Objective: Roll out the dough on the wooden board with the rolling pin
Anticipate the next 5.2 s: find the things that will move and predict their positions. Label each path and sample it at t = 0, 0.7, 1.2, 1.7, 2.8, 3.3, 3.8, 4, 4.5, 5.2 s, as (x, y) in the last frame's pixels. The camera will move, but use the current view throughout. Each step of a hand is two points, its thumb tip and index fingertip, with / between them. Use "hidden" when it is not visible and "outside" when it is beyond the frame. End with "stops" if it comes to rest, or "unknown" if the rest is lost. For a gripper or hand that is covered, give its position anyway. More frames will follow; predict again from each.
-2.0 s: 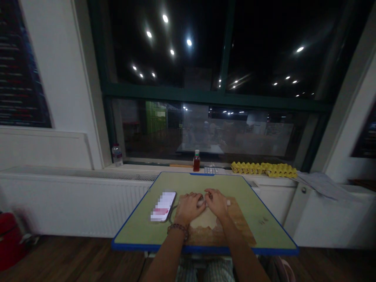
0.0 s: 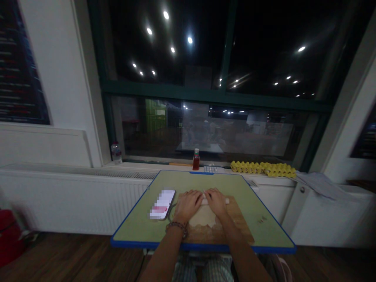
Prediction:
wooden rolling pin: (205, 201) (205, 201) (204, 201) (205, 202) (205, 201) (205, 200) (205, 203) (206, 206) (206, 214) (206, 225)
pale sheet of dough: (203, 215) (203, 215) (203, 215) (202, 215) (204, 215) (203, 214) (202, 216) (203, 216) (206, 219) (202, 225)
left hand: (201, 197)/(201, 199) (201, 197)/(200, 200) (201, 196)/(200, 199) (200, 197)/(200, 200) (203, 198)/(201, 200) (205, 202)/(201, 199) (200, 196)/(201, 202) (203, 198)/(201, 201) (202, 211)/(204, 206) (198, 230)/(200, 215)
right hand: (206, 193)/(205, 195) (205, 193)/(205, 195) (205, 194)/(204, 197) (206, 193)/(205, 195) (206, 194)/(205, 197) (206, 195)/(205, 197) (206, 202)/(203, 198) (207, 208)/(204, 202) (210, 213)/(206, 210) (207, 216)/(204, 216)

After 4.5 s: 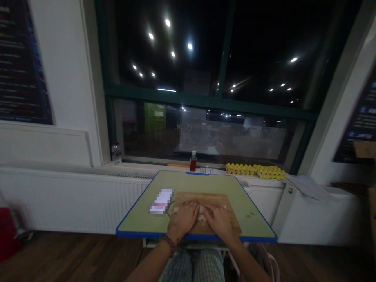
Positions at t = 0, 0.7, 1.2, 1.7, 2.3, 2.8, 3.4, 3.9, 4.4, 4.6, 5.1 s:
wooden rolling pin: (201, 209) (201, 219) (201, 218) (202, 214) (203, 205) (203, 207) (204, 204) (206, 211) (202, 213) (203, 213) (203, 205)
pale sheet of dough: (200, 214) (197, 219) (193, 217) (194, 211) (198, 203) (202, 208) (200, 204) (201, 211) (201, 213) (201, 213) (200, 207)
left hand: (197, 207)/(199, 203) (194, 223)/(195, 210) (191, 222)/(193, 213) (191, 218)/(194, 208) (195, 207)/(192, 200) (201, 213)/(199, 204) (199, 207)/(197, 203) unknown
right hand: (204, 209)/(201, 206) (202, 212)/(199, 212) (195, 220)/(193, 215) (194, 206)/(196, 210) (202, 210)/(200, 202) (201, 213)/(199, 206) (205, 208)/(200, 196) (202, 215)/(202, 212) (200, 223)/(198, 211) (200, 221)/(197, 209) (209, 202)/(205, 198)

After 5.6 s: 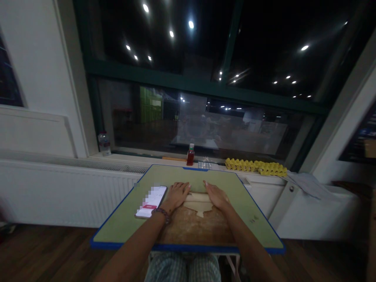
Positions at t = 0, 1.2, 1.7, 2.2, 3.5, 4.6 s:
wooden rolling pin: (200, 197) (202, 195) (207, 203) (211, 201) (194, 210) (197, 215)
pale sheet of dough: (199, 204) (201, 205) (198, 212) stops
left hand: (189, 187)/(189, 185) (191, 193)/(192, 184) (188, 225)/(194, 218) (184, 219)/(191, 214) (188, 223)/(191, 218) (191, 210)/(189, 201)

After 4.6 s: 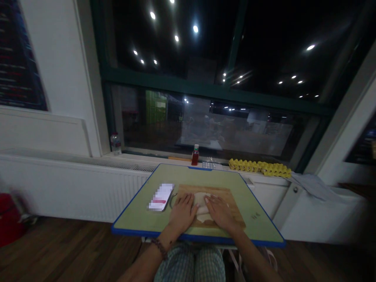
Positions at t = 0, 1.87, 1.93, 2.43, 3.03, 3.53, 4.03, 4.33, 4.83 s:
wooden rolling pin: (202, 210) (200, 203) (200, 203) (201, 205) (200, 198) (200, 199) (200, 201) (201, 202) (201, 204)
left hand: (196, 205)/(194, 197) (194, 192)/(191, 184) (194, 193)/(191, 185) (197, 198)/(193, 191) (191, 188)/(191, 187) (192, 185)/(189, 187) (192, 190)/(191, 191) (193, 192)/(190, 192) (194, 196)/(190, 197)

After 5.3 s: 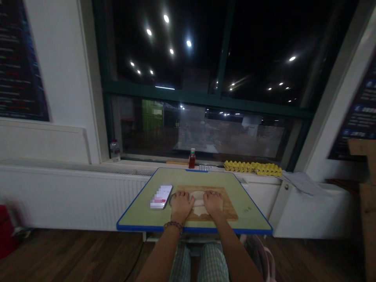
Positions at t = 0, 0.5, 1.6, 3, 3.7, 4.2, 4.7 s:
wooden rolling pin: (199, 203) (199, 202) (199, 201) (197, 199) (197, 197) stops
left hand: (192, 196)/(188, 197) (192, 195)/(189, 197) (191, 193)/(188, 195) (192, 190)/(188, 190) (190, 184)/(187, 183) (188, 180)/(185, 180) (188, 177)/(185, 178)

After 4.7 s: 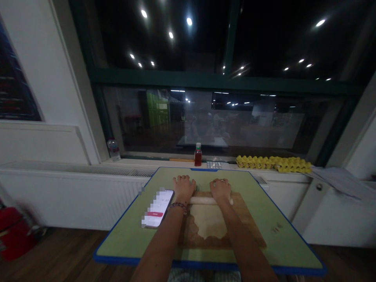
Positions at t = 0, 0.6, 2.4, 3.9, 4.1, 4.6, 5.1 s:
wooden rolling pin: (204, 201) (204, 200) (205, 210) (210, 225) (211, 227) (210, 225) (208, 217)
left hand: (193, 180)/(189, 180) (193, 182)/(191, 182) (196, 202)/(195, 195) (199, 222)/(202, 213) (199, 227)/(203, 218) (201, 226)/(202, 216) (200, 213)/(196, 203)
right hand: (213, 182)/(214, 183) (213, 182)/(214, 184) (215, 201)/(214, 199) (222, 227)/(220, 213) (223, 232)/(221, 216) (220, 229)/(221, 213) (215, 213)/(216, 203)

